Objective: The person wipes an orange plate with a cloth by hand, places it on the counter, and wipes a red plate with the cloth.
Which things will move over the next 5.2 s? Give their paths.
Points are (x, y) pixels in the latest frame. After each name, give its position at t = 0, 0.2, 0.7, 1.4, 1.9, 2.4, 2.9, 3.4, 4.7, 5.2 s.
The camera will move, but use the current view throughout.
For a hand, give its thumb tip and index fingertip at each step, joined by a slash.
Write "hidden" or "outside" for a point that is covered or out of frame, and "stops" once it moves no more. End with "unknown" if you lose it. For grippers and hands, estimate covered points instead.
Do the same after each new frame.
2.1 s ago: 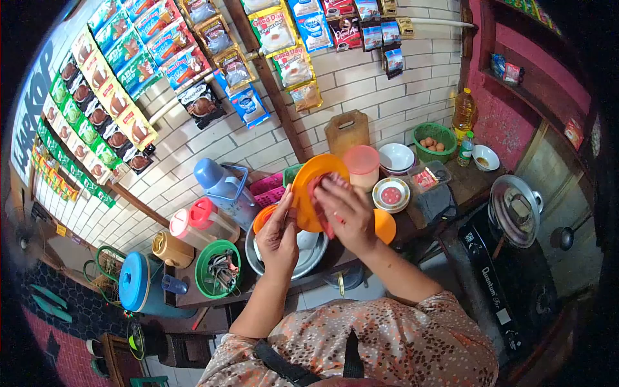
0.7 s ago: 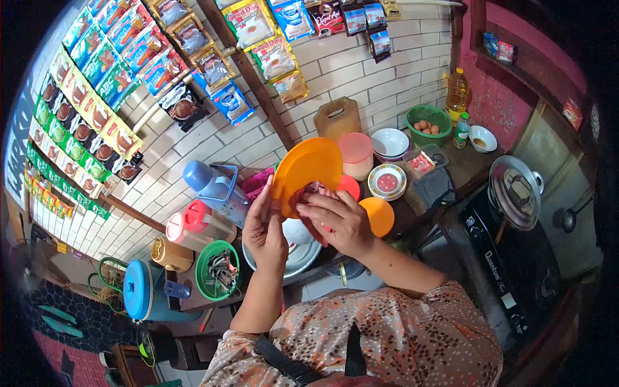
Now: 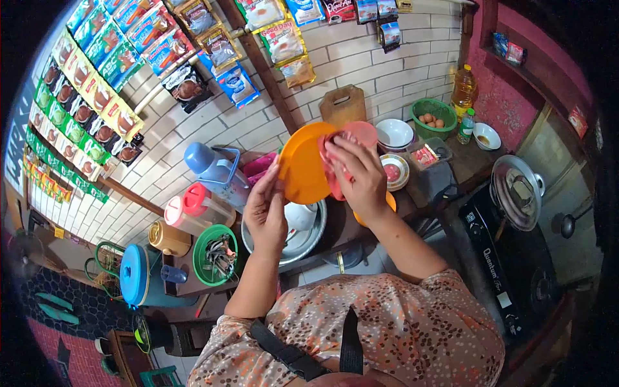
orange plastic plate: (310, 164) (316, 161) (315, 163) (308, 164) (307, 161) (307, 163) (306, 163) (312, 164) (325, 173) (329, 180)
red patterned cloth: (335, 163) (315, 169) (310, 174) (323, 168) (322, 177) (318, 186) (315, 190) (318, 184) (318, 179) (351, 165)
left hand: (280, 186)/(278, 166) (282, 187)/(280, 167) (282, 187)/(278, 168) (280, 188)/(283, 168) (278, 187)/(277, 168) (277, 189)/(275, 171) (273, 189)/(275, 174) (281, 190)/(284, 180) (292, 206)/(301, 200) (302, 200)/(315, 210)
right hand: (337, 164)/(329, 143) (313, 186)/(301, 169) (310, 193)/(297, 177) (324, 180)/(313, 164) (326, 185)/(316, 170) (321, 199)/(308, 186) (316, 202)/(302, 192) (321, 198)/(307, 185) (318, 196)/(310, 179) (350, 180)/(342, 163)

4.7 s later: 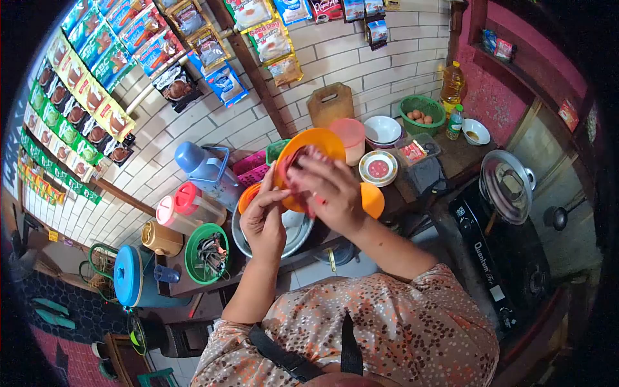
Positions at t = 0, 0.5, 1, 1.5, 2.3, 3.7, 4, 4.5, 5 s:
orange plastic plate: (309, 167) (314, 173) (337, 166) (331, 162) (316, 163) (312, 159) (311, 165) (313, 153) (300, 154)
red patterned cloth: (303, 172) (334, 158) (346, 161) (336, 162) (338, 162) (316, 175) (327, 163) (314, 183) (344, 181)
left hand: (278, 200)/(287, 193) (288, 194)/(300, 203) (303, 192)/(316, 202) (297, 195)/(312, 204) (286, 189)/(294, 207) (287, 197)/(293, 210) (287, 194)/(290, 212) (287, 186)/(295, 204) (305, 192)/(309, 187)
right hand: (303, 189)/(294, 172) (334, 173)/(325, 156) (346, 178)/(337, 161) (337, 179)/(328, 162) (340, 173)/(332, 158) (313, 180)/(311, 166) (323, 165)/(324, 152) (305, 203)/(303, 183) (334, 185)/(335, 157)

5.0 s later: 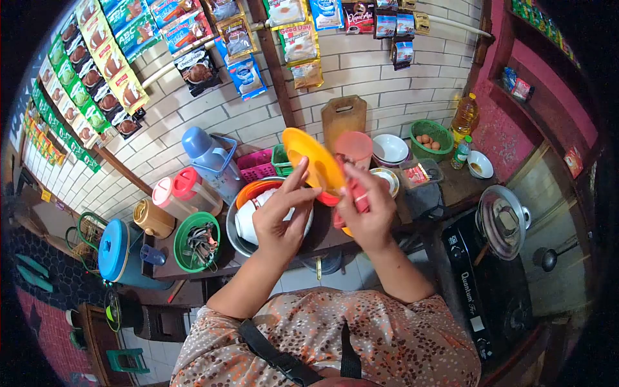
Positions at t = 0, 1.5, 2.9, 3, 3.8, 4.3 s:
orange plastic plate: (313, 161) (308, 188) (313, 185) (313, 183) (308, 187) (313, 180)
red patterned cloth: (352, 193) (321, 173) (338, 172) (325, 174) (335, 172) (339, 166)
left hand: (312, 198)/(318, 194) (288, 199)/(290, 169) (290, 198)/(286, 166) (290, 195)/(286, 163) (286, 193)/(274, 160) (293, 195)/(287, 163)
right hand: (341, 196)/(348, 169) (319, 183)/(316, 165) (333, 184)/(332, 170) (322, 185)/(320, 172) (331, 179)/(332, 166) (334, 174)/(334, 162)

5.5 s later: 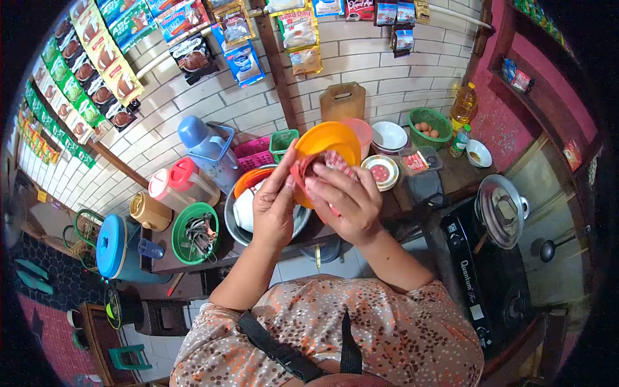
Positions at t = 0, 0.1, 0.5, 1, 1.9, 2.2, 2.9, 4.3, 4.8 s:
orange plastic plate: (324, 162) (319, 164) (319, 160) (317, 156) (310, 153) (315, 156) (314, 171) (314, 145) (322, 160)
red patterned cloth: (318, 172) (329, 176) (317, 171) (314, 170) (343, 149) (326, 151) (325, 149) (316, 169) (319, 163)
left hand: (295, 178)/(293, 147) (291, 180)/(289, 148) (291, 179)/(290, 148) (288, 176)/(287, 145) (281, 169)/(276, 140) (289, 171)/(284, 141) (304, 173)/(301, 143) (282, 161)/(278, 133) (285, 175)/(280, 145)
right hand: (316, 194)/(312, 181) (325, 189)/(323, 178) (316, 191)/(311, 177) (310, 187)/(306, 173) (338, 149)/(339, 137) (322, 161)/(320, 145) (319, 155)/(318, 142) (311, 190)/(303, 181) (316, 185)/(309, 172)

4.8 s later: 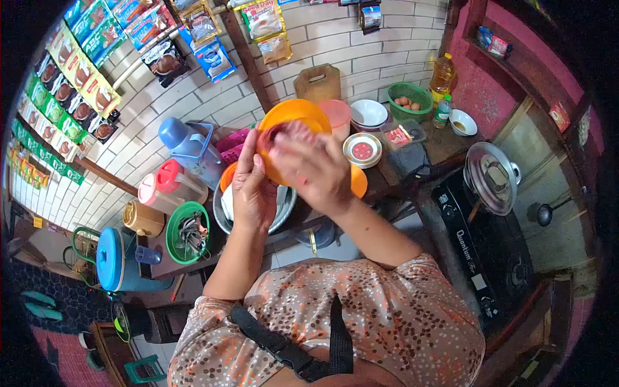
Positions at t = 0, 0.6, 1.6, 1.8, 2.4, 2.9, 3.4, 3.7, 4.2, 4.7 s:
orange plastic plate: (293, 138) (256, 160) (191, 161) (190, 152) (225, 105) (288, 116) (291, 120) (285, 127) (292, 137) (310, 153)
red patterned cloth: (288, 140) (271, 135) (262, 139) (249, 140) (314, 109) (322, 148) (309, 135) (316, 134) (323, 140) (341, 159)
left hand: (258, 158)/(252, 130) (249, 165)/(245, 140) (220, 160)/(228, 137) (223, 154)/(225, 130) (234, 126)/(233, 106) (284, 134)/(282, 110) (290, 143)/(294, 114) (286, 145)/(290, 117) (293, 144)/(296, 122) (305, 152)/(310, 137)
right hand: (288, 163)/(278, 150) (267, 155)/(264, 141) (259, 152)/(254, 142) (248, 162)/(238, 151) (302, 117)/(306, 87) (331, 165)/(315, 158) (304, 147)/(300, 130) (317, 139)/(308, 124) (323, 143)/(316, 130) (337, 160)/(336, 151)

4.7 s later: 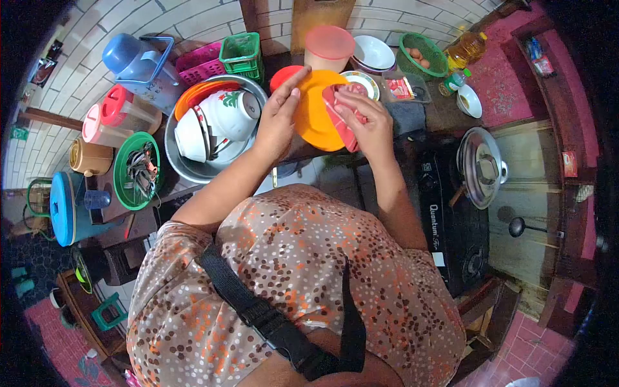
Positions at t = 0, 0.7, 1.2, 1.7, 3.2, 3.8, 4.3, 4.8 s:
orange plastic plate: (325, 109) (324, 129) (325, 125) (324, 125) (315, 131) stops
red patterned cloth: (344, 109) (335, 129) (333, 124) (330, 122) (221, 107) (220, 108) (223, 97) (204, 67)
orange plastic plate: (201, 95) (201, 95) (201, 95) (201, 95) (201, 95) (188, 102) (201, 110) (179, 80)
left hand: (299, 89)/(309, 71) (305, 133)/(309, 108) (308, 130)/(309, 111) (308, 133)/(307, 115) (177, 118)/(172, 98) (197, 101)/(200, 92) (191, 104)/(194, 94) (145, 87)/(147, 79)
right hand: (339, 109)/(340, 97) (335, 129)/(331, 121) (335, 123)/(331, 115) (335, 125)/(327, 115) (217, 98)/(216, 84) (214, 96)/(217, 83) (218, 83)/(220, 72) (204, 57)/(205, 44)

